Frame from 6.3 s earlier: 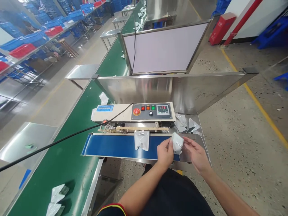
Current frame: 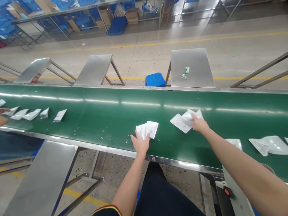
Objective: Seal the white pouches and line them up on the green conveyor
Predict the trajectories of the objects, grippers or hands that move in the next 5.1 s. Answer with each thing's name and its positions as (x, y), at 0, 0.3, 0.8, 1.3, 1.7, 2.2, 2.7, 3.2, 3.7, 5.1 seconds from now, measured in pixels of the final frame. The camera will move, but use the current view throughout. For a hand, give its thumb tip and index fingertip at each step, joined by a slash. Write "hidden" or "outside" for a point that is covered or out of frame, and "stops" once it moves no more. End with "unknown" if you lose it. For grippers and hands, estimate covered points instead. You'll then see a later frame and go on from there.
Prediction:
bunch of white pouches: (187, 120) (183, 122) (205, 174) outside outside hidden hidden hidden hidden hidden
white pouch: (152, 129) (154, 128) (170, 145) outside outside outside hidden hidden outside outside
left hand: (148, 134)/(136, 131) (151, 133)/(148, 129) (170, 143)/(168, 143) outside unknown
right hand: (187, 121)/(192, 114) (178, 126)/(182, 121) (210, 173)/(210, 183) unknown

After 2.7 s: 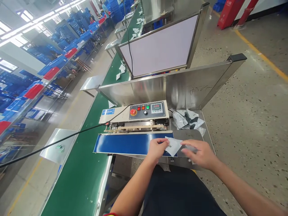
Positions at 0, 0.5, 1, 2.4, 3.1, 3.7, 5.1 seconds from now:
white pouch: (173, 146) (177, 141) (171, 138) (115, 138) (115, 138) hidden hidden
white pouch: (190, 149) (188, 156) (183, 146) (165, 137) (135, 137) (135, 137) hidden
white pouch: hidden hidden hidden hidden (178, 117) (175, 140) (120, 137)
left hand: (172, 140)/(169, 141) (173, 137)/(174, 139) (167, 132)/(166, 137) (160, 134)/(162, 136) (177, 133)/(175, 125) (169, 134)/(168, 144) (173, 133)/(178, 142)
right hand: (183, 146)/(180, 143) (181, 138)/(182, 142) (172, 131)/(177, 135) (169, 132)/(173, 135) (190, 118)/(192, 121) (182, 135)/(183, 138) (184, 134)/(186, 138)

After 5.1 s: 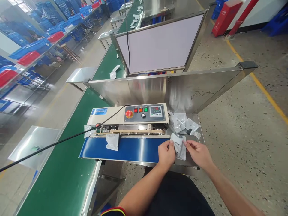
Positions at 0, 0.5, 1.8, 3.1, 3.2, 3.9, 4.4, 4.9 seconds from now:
white pouch: (179, 146) (158, 142) (82, 142) (82, 142) (82, 142) hidden hidden hidden
white pouch: hidden hidden (177, 147) (121, 144) (121, 144) (121, 144) (121, 144) hidden
white pouch: hidden hidden hidden (195, 147) (189, 147) (166, 143) (141, 142) (141, 142)
white pouch: hidden hidden hidden hidden hidden (179, 121) (179, 123) (192, 149)
left hand: (172, 140)/(175, 149) (152, 136)/(154, 142) (171, 143)/(175, 147) (190, 140)/(188, 137) (186, 141)/(183, 143) (160, 136)/(162, 141) (149, 146)/(152, 144) (184, 144)/(187, 145)
right hand: (183, 141)/(184, 145) (171, 130)/(173, 133) (184, 144)/(182, 145) (191, 134)/(196, 134) (196, 132)/(192, 135) (170, 137)/(172, 140) (184, 125)/(185, 126) (195, 138)/(197, 144)

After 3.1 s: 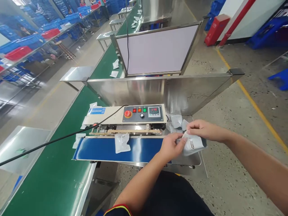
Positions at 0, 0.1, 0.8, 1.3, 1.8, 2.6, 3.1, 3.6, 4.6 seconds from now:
white pouch: (193, 144) (187, 144) (164, 143) (139, 142) (139, 142) (139, 142) hidden hidden hidden
white pouch: hidden hidden (176, 122) (175, 123) (189, 147) (152, 142) (130, 143) stops
white pouch: hidden hidden (188, 126) (188, 126) (188, 126) (188, 126) (185, 134) (179, 147) (101, 141)
left hand: (186, 139)/(185, 136) (183, 140)/(180, 142) (157, 136)/(160, 141) (148, 146)/(150, 143) (181, 143)/(184, 144) (145, 141)/(146, 140) (173, 142)/(174, 134) (173, 143)/(177, 145) (151, 145)/(153, 143)
right hand: (188, 133)/(192, 134) (192, 131)/(188, 134) (167, 137)/(170, 140) (180, 126)/(181, 127) (192, 136)/(193, 143) (178, 131)/(179, 134) unknown

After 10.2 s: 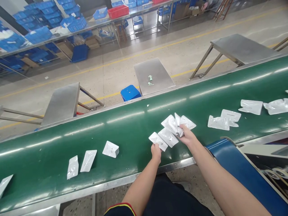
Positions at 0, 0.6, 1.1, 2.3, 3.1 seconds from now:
bunch of white pouches: (174, 127) (177, 137) outside outside outside
white pouch: (158, 141) (164, 133) outside outside outside
left hand: (159, 143)/(159, 141) (172, 137)/(168, 137) outside outside outside
right hand: (176, 127)/(177, 126) (174, 139)/(176, 138) outside unknown

